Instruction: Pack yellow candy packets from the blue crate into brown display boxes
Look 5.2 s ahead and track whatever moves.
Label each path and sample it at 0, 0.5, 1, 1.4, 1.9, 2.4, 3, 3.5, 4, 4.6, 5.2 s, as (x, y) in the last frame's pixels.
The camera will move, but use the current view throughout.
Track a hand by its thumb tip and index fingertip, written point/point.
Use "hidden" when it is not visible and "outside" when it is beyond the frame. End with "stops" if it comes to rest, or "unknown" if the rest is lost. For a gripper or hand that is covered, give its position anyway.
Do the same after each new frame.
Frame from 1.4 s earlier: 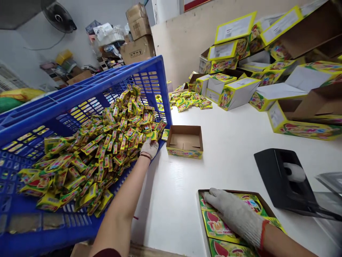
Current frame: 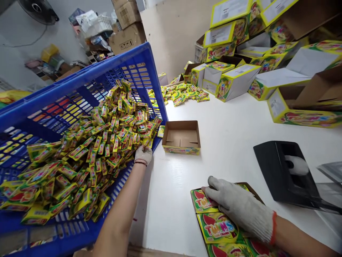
yellow candy packet: (147, 143) (185, 167) (197, 171) (246, 201) (246, 201) (237, 198) stops
clear plastic lid: hidden hidden hidden hidden hidden hidden outside outside outside outside (229, 225)
left hand: (141, 138)/(144, 138) (181, 173)/(181, 177) (195, 179)/(193, 181) (222, 197)/(223, 184) (219, 194)/(223, 188) (229, 199)/(224, 186) (225, 208)/(220, 186) (227, 206)/(223, 183) (227, 206)/(222, 183) (220, 179)/(209, 150) (194, 176)/(194, 181)
right hand: (221, 198)/(208, 196) (210, 199)/(203, 196) (214, 197)/(203, 187) (241, 176)/(227, 179) (243, 186)/(241, 189) (237, 186)/(233, 190) outside outside outside outside (244, 187)/(246, 188)

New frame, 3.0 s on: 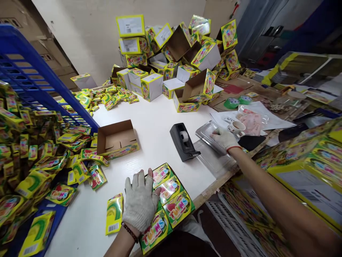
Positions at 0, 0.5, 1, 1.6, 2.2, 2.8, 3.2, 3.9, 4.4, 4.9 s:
clear plastic lid: (213, 136) (212, 138) (214, 139) (212, 122) (155, 196) (157, 200) (156, 202) (155, 200) stops
left hand: (155, 185)/(150, 170) (155, 183)/(151, 166) (155, 183)/(151, 167) (136, 166)/(126, 145) (127, 173)/(128, 177) (167, 185)/(164, 172) (177, 192)/(172, 171) (185, 200)/(172, 171) stops
right hand: (206, 131)/(206, 130) (206, 141)/(205, 139) (204, 144)/(204, 142) (233, 126)/(225, 124) (162, 163)/(162, 163) (164, 169)/(160, 165) (185, 210)/(177, 193) (200, 153)/(199, 155) (199, 159)/(199, 162) (194, 167)/(198, 171)

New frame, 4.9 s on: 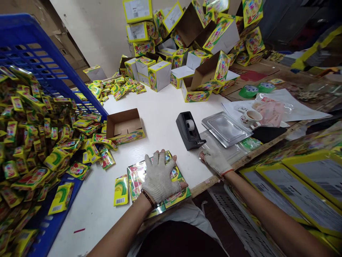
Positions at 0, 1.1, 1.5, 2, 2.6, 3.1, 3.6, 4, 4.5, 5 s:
filled candy display box: (158, 181) (158, 181) (155, 175) (154, 153) (153, 153) (153, 153) (153, 153) (152, 149) (155, 153) (156, 149)
clear plastic lid: (158, 180) (158, 181) (155, 174) (154, 151) (154, 152) (154, 152) (154, 151) (153, 148) (156, 152) (157, 148)
strip of clear tape: (202, 152) (179, 165) hidden hidden hidden hidden hidden hidden hidden hidden
strip of clear tape: hidden hidden hidden (204, 139) (198, 158) (168, 173) (167, 175) hidden hidden hidden
left hand: (186, 184)/(175, 156) (181, 179)/(181, 160) (161, 199)/(172, 182) (164, 169)/(167, 170) (157, 177)/(161, 178) (155, 182)/(162, 171) (163, 171)/(163, 172) (137, 154)/(138, 150) (145, 178)/(148, 177) (146, 175)/(149, 175)
right hand: (198, 154)/(203, 158) (175, 177)/(177, 175) (206, 141)/(208, 145) (202, 141)/(204, 146) (191, 157)/(196, 164) (166, 173)/(172, 180) (167, 173)/(171, 179) (167, 146)/(170, 148) (168, 172)/(158, 167) (172, 168)/(163, 164)

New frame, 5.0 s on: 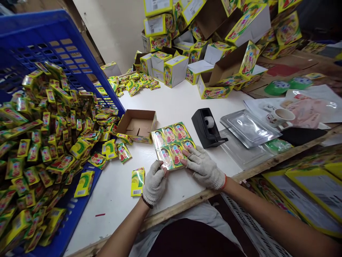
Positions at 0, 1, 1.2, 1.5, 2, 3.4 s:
filled candy display box: (174, 146) (176, 142) (176, 142) (177, 142) (177, 142) (179, 141)
clear plastic lid: (174, 145) (176, 140) stops
strip of clear tape: hidden (224, 147) (219, 156) (188, 165) (182, 165) hidden
left hand: (163, 171)/(166, 171) (171, 166)/(175, 167) (171, 167)/(175, 169) (172, 166)/(175, 164) (179, 165)/(181, 162) (163, 157)/(162, 156)
right hand: (189, 166)/(179, 162) (223, 147)/(223, 154) (213, 149)/(216, 157) (188, 162)/(191, 172) (179, 164)/(183, 173) (159, 148)/(156, 139)

